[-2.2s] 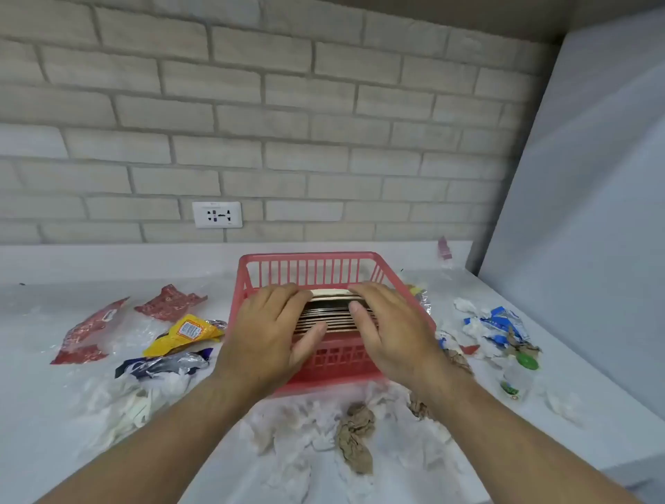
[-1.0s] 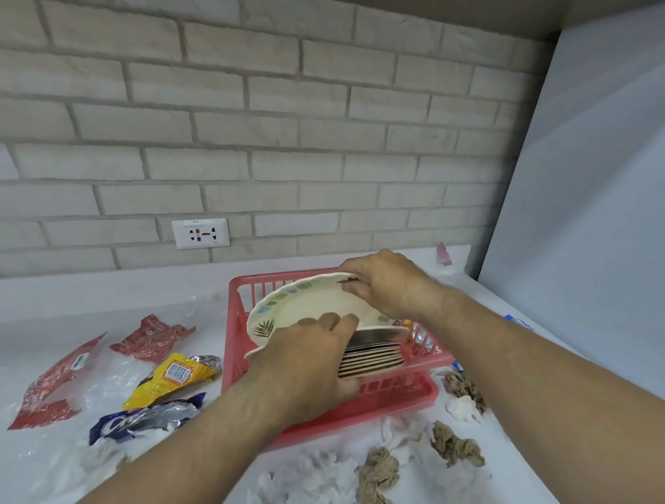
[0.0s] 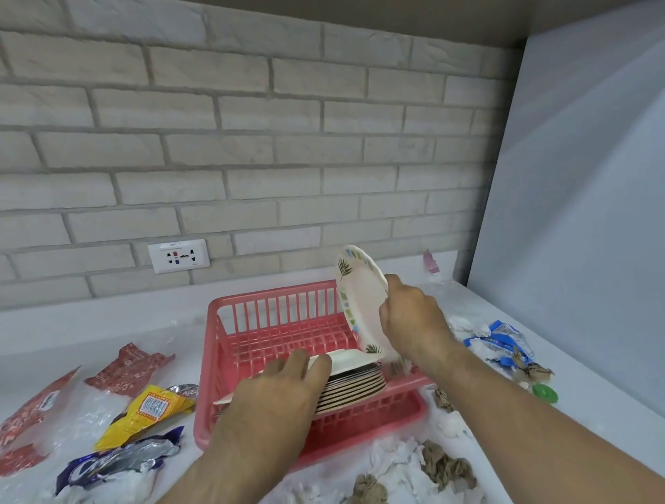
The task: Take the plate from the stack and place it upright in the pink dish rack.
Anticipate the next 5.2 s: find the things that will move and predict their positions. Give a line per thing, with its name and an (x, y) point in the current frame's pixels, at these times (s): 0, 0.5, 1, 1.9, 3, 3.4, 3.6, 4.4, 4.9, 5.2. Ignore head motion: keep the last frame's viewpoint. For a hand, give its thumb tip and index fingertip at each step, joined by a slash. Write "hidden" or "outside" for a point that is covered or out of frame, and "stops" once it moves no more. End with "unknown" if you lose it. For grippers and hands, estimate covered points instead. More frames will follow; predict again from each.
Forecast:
white plate with leaf pattern: (368, 307) (383, 311) (361, 311) stops
white plate with leaf pattern: (348, 360) (348, 360) (309, 364) (299, 311) (300, 317) (353, 279) (355, 310) (365, 318) (363, 320) (365, 313)
stack of tan plates: (327, 390) (325, 391) (302, 397) (278, 344) (268, 352) stops
left hand: (275, 436)/(316, 378) (284, 442)/(311, 378) (270, 445)/(276, 363) (263, 300)/(279, 292) (274, 291)/(267, 257) (274, 292)/(272, 261) (273, 292)/(271, 260) (270, 293)/(266, 260) (271, 291)/(261, 259) (266, 289)/(270, 263)
right hand: (396, 297)/(388, 286) (408, 301)/(407, 293) (335, 363)/(321, 328) (319, 332)/(301, 301) (316, 318)/(317, 297) (376, 253)/(378, 248) (378, 286)/(371, 282) (390, 302)/(381, 250) (342, 278)/(352, 252) (276, 327)/(278, 307)

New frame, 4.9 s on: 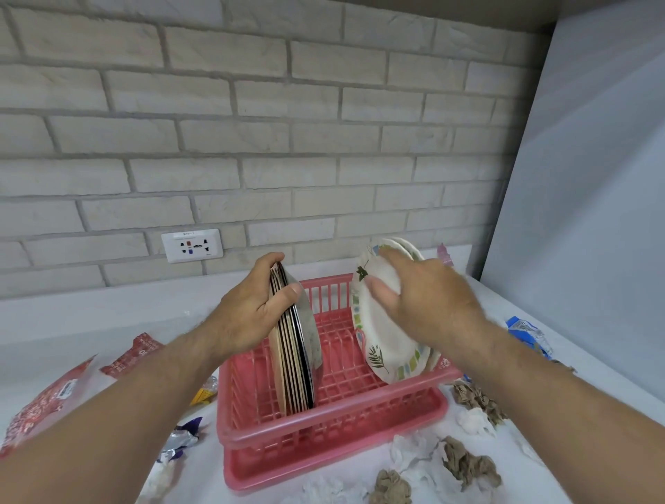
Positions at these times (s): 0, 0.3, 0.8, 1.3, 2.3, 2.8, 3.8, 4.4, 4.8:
white plate with leaf pattern: (390, 314) (394, 285) stops
steel plate: (309, 330) (308, 330) (303, 331) (308, 329) (366, 274) (366, 317) (380, 359) stops
steel plate: hidden hidden hidden hidden (300, 337) (302, 338) (305, 337) (306, 310) (360, 274)
steel plate: hidden hidden hidden hidden hidden hidden hidden (304, 355) (292, 340)
left hand: (295, 283)/(283, 250) (290, 281)/(291, 253) (290, 278)/(288, 254) (295, 277)/(287, 262) (284, 280)/(281, 256) (283, 279)/(282, 255) (282, 278)/(278, 253) (282, 277)/(276, 254) (276, 277)/(274, 258)
right hand: (370, 271)/(378, 244) (302, 319)/(301, 299) (302, 314)/(298, 296) (300, 309)/(294, 301) (388, 250)/(381, 234) (395, 296)/(382, 267) (322, 278)/(332, 278) (321, 302)/(320, 284) (383, 252)/(382, 228)

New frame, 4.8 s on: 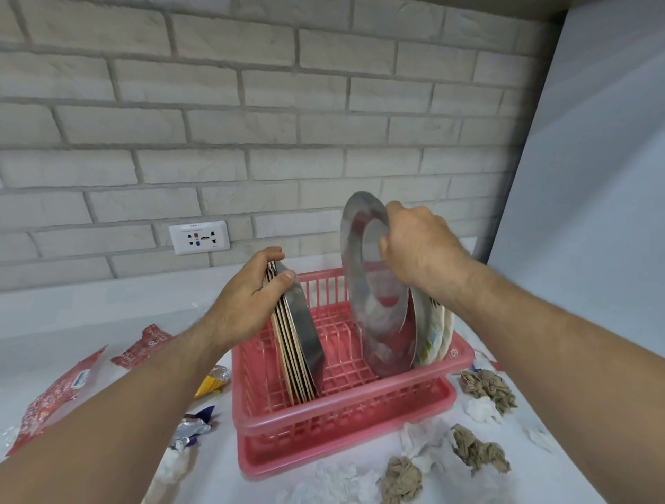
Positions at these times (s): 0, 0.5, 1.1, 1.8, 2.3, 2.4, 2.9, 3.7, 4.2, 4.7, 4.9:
steel plate: (373, 265) (360, 286) (366, 310) (369, 313) (374, 258) stops
steel plate: (304, 330) (304, 329) (305, 331) (304, 331) (313, 326) (317, 327) (312, 295) (350, 284) (351, 308) (356, 312) (356, 312)
left hand: (289, 267)/(285, 248) (286, 266)/(282, 248) (284, 267)/(280, 247) (284, 267)/(280, 246) (276, 265)/(283, 246) (281, 266)/(287, 246) (299, 268)/(295, 247) (299, 267)/(300, 256) stops
right hand: (396, 243)/(394, 218) (388, 246)/(379, 233) (386, 287)/(371, 228) (386, 292)/(380, 239) (326, 268)/(327, 267) (303, 289)/(298, 298) (323, 301)/(321, 286) (377, 264)/(362, 240) (378, 292)/(367, 252) (388, 304)/(362, 243) (390, 302)/(367, 244)

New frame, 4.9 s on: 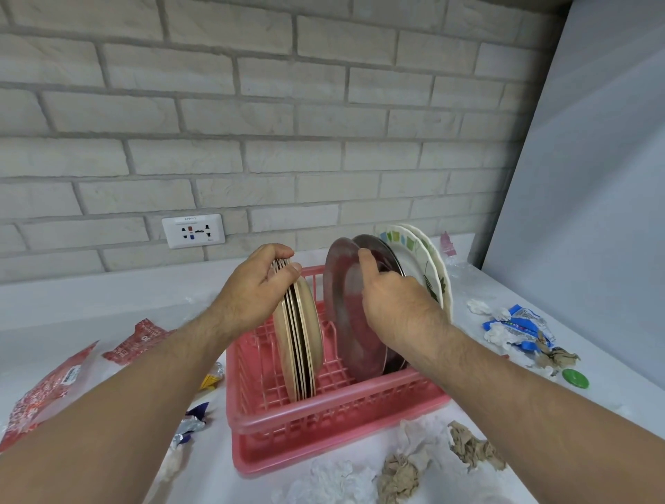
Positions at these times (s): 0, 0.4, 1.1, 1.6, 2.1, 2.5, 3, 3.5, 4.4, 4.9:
steel plate: (354, 309) (357, 310) (361, 310) (361, 289) stops
tan plate: (311, 327) (311, 327) (314, 328) (312, 330) (311, 327) (315, 318) (334, 284) (336, 319) (339, 319) (351, 287)
left hand: (295, 261)/(295, 250) (297, 261)/(298, 250) (301, 261)/(301, 250) (293, 261)/(303, 251) (290, 263)/(304, 252) (279, 265)/(291, 257) (278, 264)/(288, 256) (278, 265)/(289, 256) (281, 265)/(280, 243) (283, 266)/(291, 253)
right hand: (388, 298)/(366, 239) (379, 289)/(371, 239) (349, 259)/(345, 260) (309, 297)/(301, 280) (305, 302)/(301, 289) (330, 315)/(329, 294) (360, 273)/(346, 223) (359, 300)/(343, 244) (349, 287)/(343, 248) (303, 277)/(313, 283)

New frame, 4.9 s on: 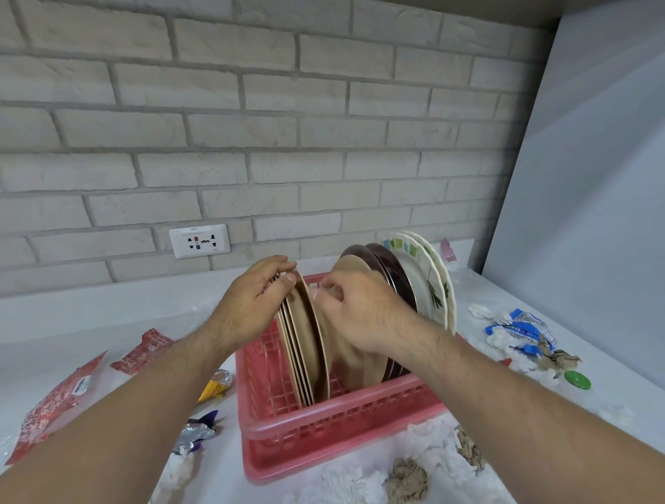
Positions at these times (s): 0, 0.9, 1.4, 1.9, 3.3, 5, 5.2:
tan plate: (312, 335) (313, 331) (312, 330) (312, 332) (333, 327) stops
tan plate: hidden (292, 330) (277, 327) (278, 343) (289, 345) (291, 324) (289, 303)
stack of tan plates: (294, 343) (284, 344) (263, 332) (266, 350) stops
left hand: (291, 274)/(299, 261) (266, 288)/(277, 281) (237, 273)/(262, 265) (244, 298)/(262, 291) (260, 324)/(272, 291) (259, 315)/(274, 287) (258, 313)/(270, 282)
right hand: (312, 285)/(320, 290) (322, 320)/(321, 302) (330, 324)/(327, 306) (333, 324)/(332, 312) (360, 314)/(348, 263) (293, 314)/(293, 313) (297, 305)/(299, 297)

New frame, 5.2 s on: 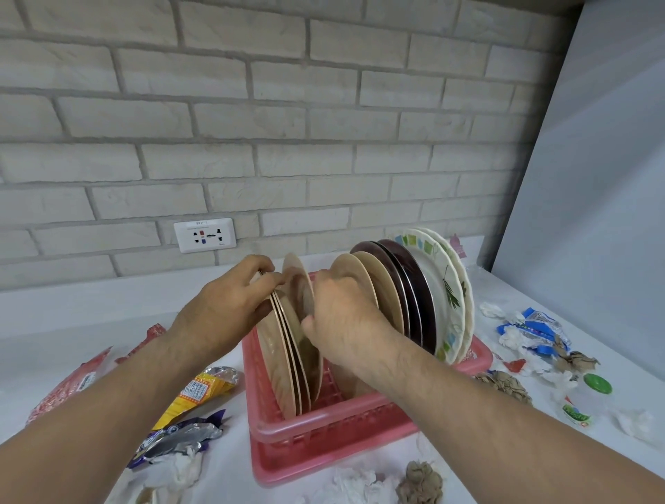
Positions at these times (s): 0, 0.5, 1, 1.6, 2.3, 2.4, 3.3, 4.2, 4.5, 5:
tan plate: (301, 301) (327, 279) (327, 326) (339, 329) (341, 311) stops
tan plate: (306, 348) (292, 338) (291, 340) (293, 341) (294, 349) (292, 348) (305, 315) (322, 333) (319, 332) (325, 333)
left hand: (268, 311)/(281, 279) (261, 311)/(267, 283) (257, 311)/(264, 286) (261, 310)/(265, 286) (260, 309)/(265, 279) (259, 308)/(261, 283) (265, 308)/(266, 285) stops
right hand: (309, 304)/(311, 295) (342, 264)/(351, 232) (346, 311)/(334, 271) (373, 319)/(362, 296) (277, 304)/(275, 319) (276, 303)/(272, 318) (319, 280)/(326, 277) (340, 319)/(328, 265) (328, 320)/(322, 270) (335, 298)/(341, 295)

